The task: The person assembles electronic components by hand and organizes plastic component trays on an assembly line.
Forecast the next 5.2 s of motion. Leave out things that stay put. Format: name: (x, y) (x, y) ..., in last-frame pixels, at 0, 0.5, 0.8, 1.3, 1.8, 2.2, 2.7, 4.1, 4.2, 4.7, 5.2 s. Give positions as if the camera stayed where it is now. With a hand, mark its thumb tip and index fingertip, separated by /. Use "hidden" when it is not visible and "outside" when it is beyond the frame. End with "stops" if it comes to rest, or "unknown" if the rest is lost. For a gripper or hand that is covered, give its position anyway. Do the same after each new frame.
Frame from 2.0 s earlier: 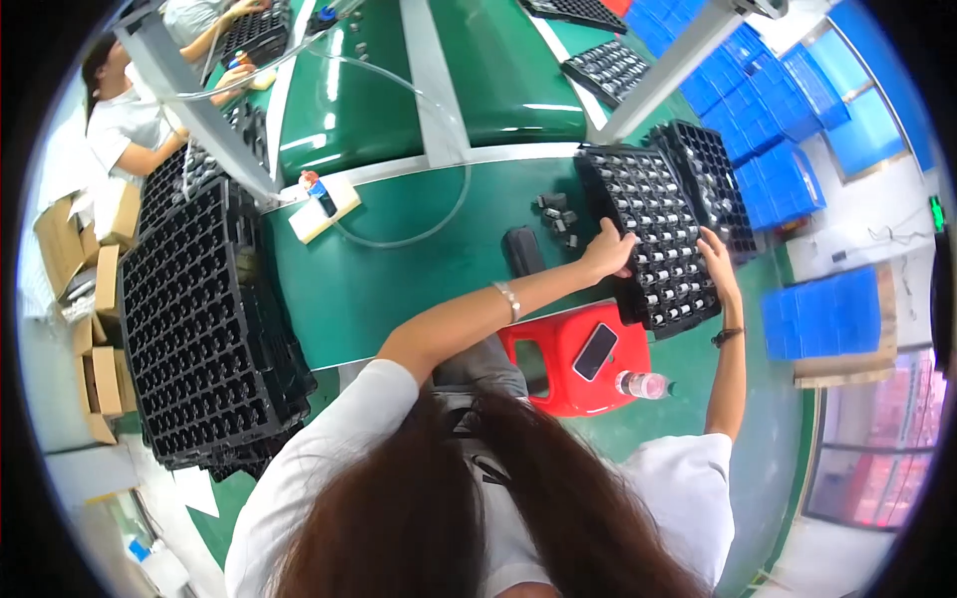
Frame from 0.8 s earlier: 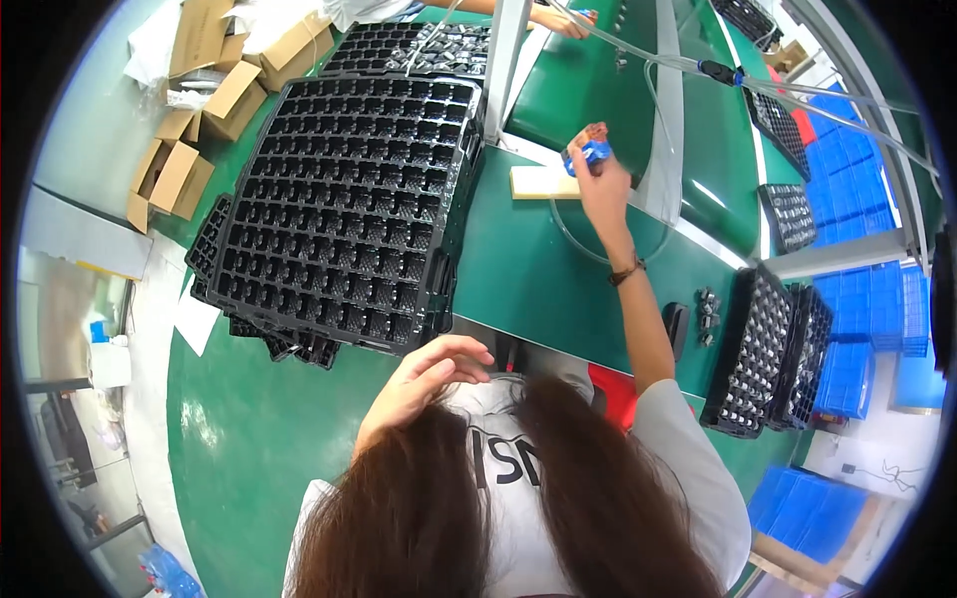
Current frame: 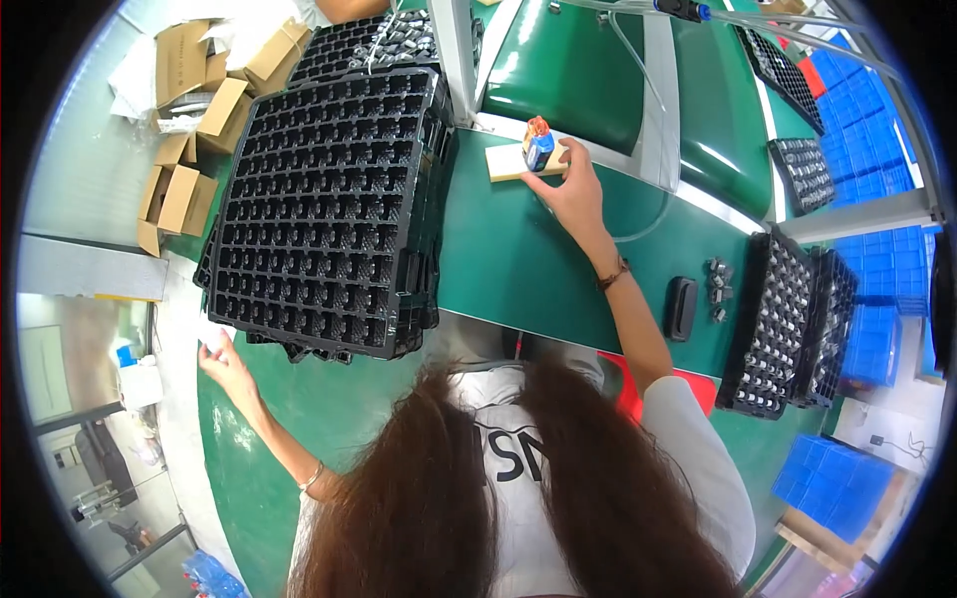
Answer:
blue and orange hand tool with air hose: (538, 145) (542, 145) (542, 149) (547, 147) (558, 146) (559, 139) (570, 143) (566, 150) (565, 151) (568, 150) (562, 156)
large empty black tray: (321, 206) (327, 210) (317, 225) (306, 246) (217, 438) (331, 455) (389, 369) (386, 381) stops
left hand: (222, 332)/(206, 343) (250, 306)/(235, 312) (254, 314)/(237, 326) (235, 313)/(208, 321) (206, 532)/(201, 525) (304, 512)/(284, 514) (361, 405)/(345, 405) (341, 270)/(333, 255) (344, 279)/(335, 264) (345, 285)/(334, 267) (416, 255)/(412, 233)
right hand: (529, 175)/(565, 142) (521, 154)/(540, 133) (530, 154)/(543, 135) (530, 150)/(546, 131) (540, 146)/(554, 133) (543, 141)/(555, 136) (555, 140)/(564, 140) (561, 147)/(576, 158) (559, 148)/(574, 160) (561, 145)/(576, 156) (540, 162)/(561, 143)

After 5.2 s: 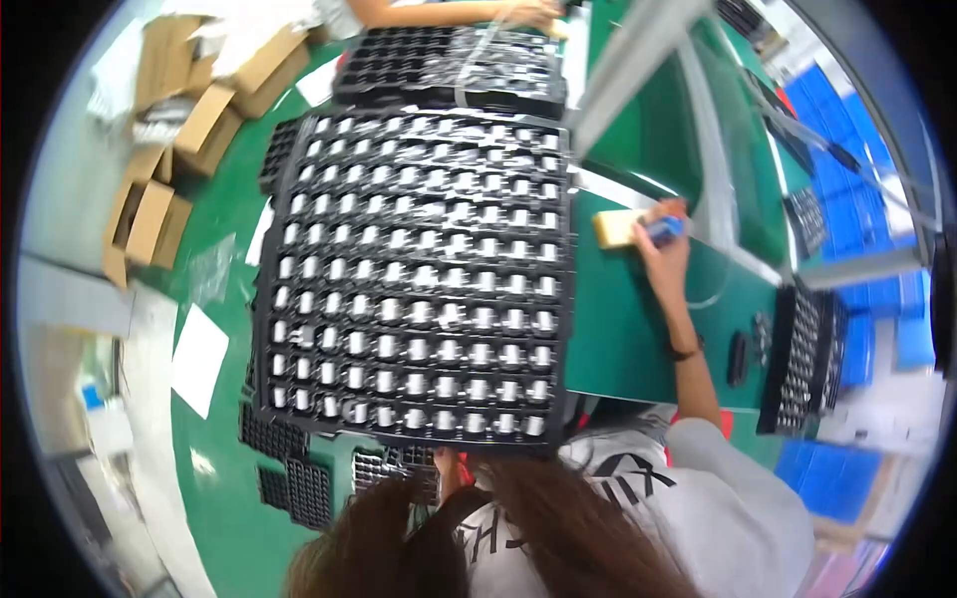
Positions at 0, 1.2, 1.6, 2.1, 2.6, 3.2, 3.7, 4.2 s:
blue and orange hand tool with air hose: (665, 226) (696, 276) (680, 147) (667, 122) (697, 231) (696, 313) stops
left hand: (458, 311)/(453, 286) (355, 476)/(344, 459) unknown
right hand: (638, 228)/(657, 210) (681, 264)/(688, 257) (665, 146)/(677, 135) (657, 116)/(662, 105) (682, 247)/(690, 221) outside outside outside

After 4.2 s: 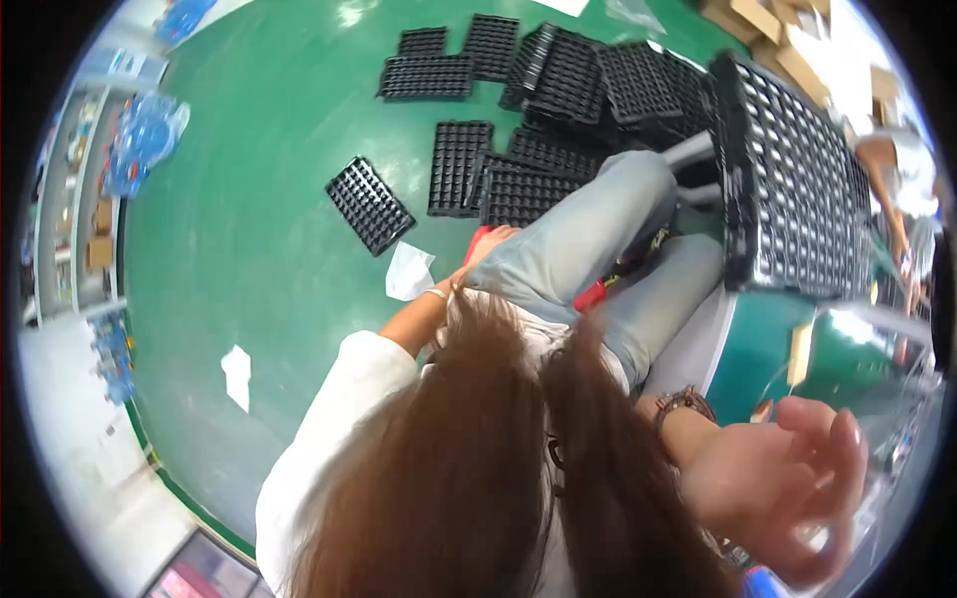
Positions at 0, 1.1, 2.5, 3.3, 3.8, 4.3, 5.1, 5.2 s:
small empty black tray: (459, 167) (459, 167) (471, 171) (355, 45) (474, 98) (481, 85) (565, 58) (567, 59)
small empty black tray: (556, 152) (556, 152) (553, 171) (543, 100) (525, 100) (518, 96) hidden hidden
small empty black tray: (639, 82) (639, 82) (639, 82) (639, 82) (639, 82) (630, 81) (672, 92) (667, 87)
left hand: (517, 257)/(525, 239) (414, 312)/(421, 318) (443, 195)/(419, 192) (344, 80)/(316, 91) (430, 121)/(401, 121) (450, 111)/(442, 111) (552, 78)/(527, 65) (567, 82)/(537, 67)
right hand: (809, 487)/(866, 484) (560, 198)/(562, 188) (559, 215)/(554, 213) (560, 133)/(584, 121) (537, 109)/(533, 90) (621, 103)/(610, 114) (651, 121)/(637, 119) (644, 120)/(628, 116)

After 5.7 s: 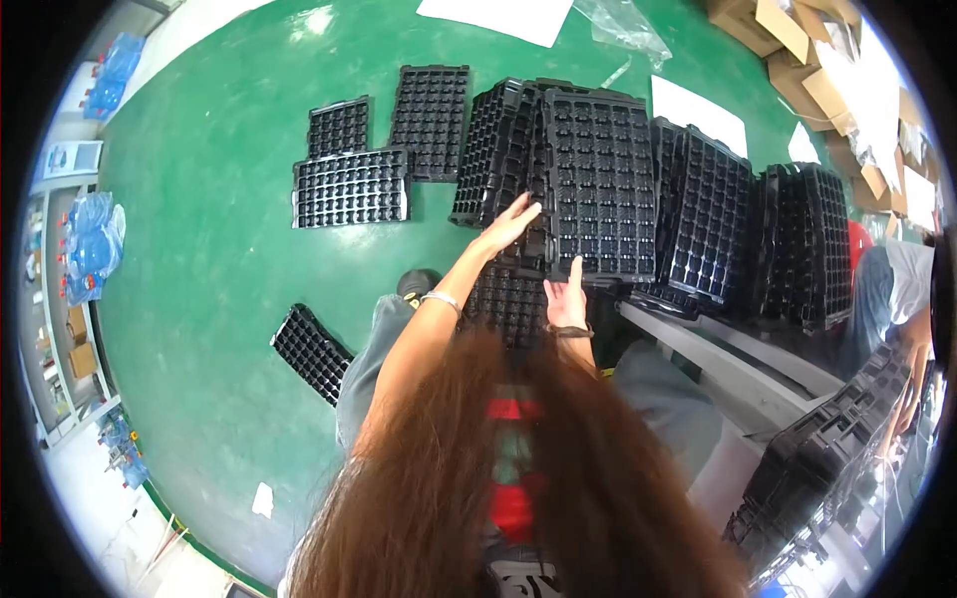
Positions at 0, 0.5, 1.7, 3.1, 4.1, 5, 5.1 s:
small empty black tray: (598, 184) (618, 178) (591, 171) (629, 148) (554, 189) stops
small empty black tray: (313, 353) (313, 353) (313, 353) (313, 353) (328, 357) (313, 197) (296, 195)
small empty black tray: (351, 188) (351, 188) (351, 188) (351, 188) (356, 187) (416, 133) (397, 131)
left hand: (540, 205)/(524, 192) (546, 243)/(527, 219) (526, 295)/(517, 268) (495, 251)/(484, 220) (353, 390)/(366, 386) (318, 223)/(328, 229) (314, 225)/(319, 231)
right hand: (579, 260)/(564, 270) (519, 244)/(514, 232) (569, 203)/(596, 176) (665, 199)/(680, 192) (411, 202)/(442, 201) (440, 164)/(452, 179) (438, 147)/(460, 148)

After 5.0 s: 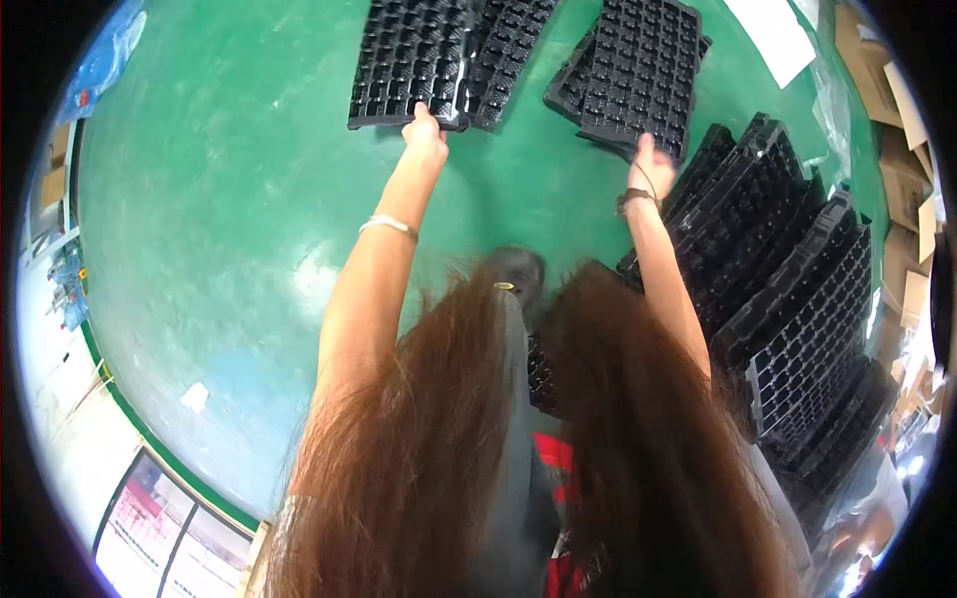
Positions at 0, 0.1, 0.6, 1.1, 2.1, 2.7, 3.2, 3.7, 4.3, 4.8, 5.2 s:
small empty black tray: (414, 57) (387, 41) (471, 62) (301, 179) (164, 238) (896, 308) (810, 325) (828, 369) (838, 398) stops
small empty black tray: (643, 72) (633, 52) (626, 86) (517, 68) (850, 414) (860, 462) (860, 462) hidden hidden hidden hidden
small empty black tray: (508, 52) (508, 52) (534, 102) (349, 188) (346, 255) (868, 386) (833, 308) (827, 334) (853, 355) (835, 337) (845, 360)
small empty black tray: (579, 84) (579, 84) (664, 113) (533, 92) (852, 490) hidden hidden hidden hidden hidden hidden
left hand: (399, 98)/(407, 111) (391, 98)/(392, 109) (473, 91)/(474, 92) (311, 277)/(337, 277) (229, 384)/(250, 362) (754, 410)/(758, 388) (757, 397)/(727, 388) (756, 329)/(759, 263) (824, 321)/(790, 264) (763, 353)/(794, 295) (861, 472)/(894, 412)
right hand: (633, 126)/(629, 151) (659, 112)/(675, 130) (621, 119)/(617, 121) (499, 164)/(535, 138) (814, 440)/(817, 436) (826, 423)/(830, 398) (787, 389)/(806, 374) (820, 431)/(833, 425) (828, 389)/(840, 383) (803, 397)/(817, 387) (734, 551)/(760, 540)

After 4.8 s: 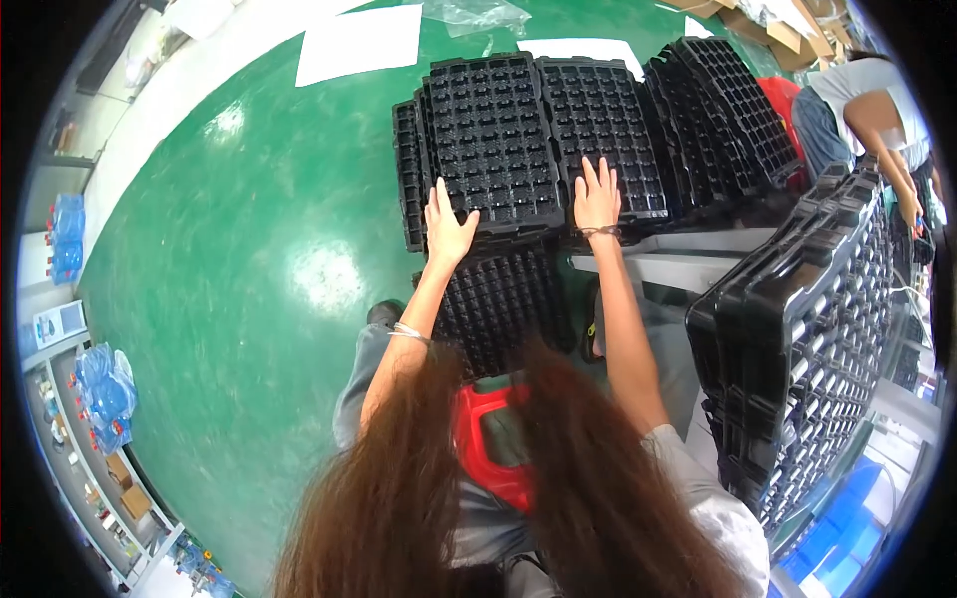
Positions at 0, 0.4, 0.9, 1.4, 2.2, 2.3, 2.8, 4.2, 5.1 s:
left hand: (476, 214)/(434, 179) (431, 192)/(368, 174) outside unknown
right hand: (578, 179)/(586, 157) (574, 330)/(594, 297) unknown

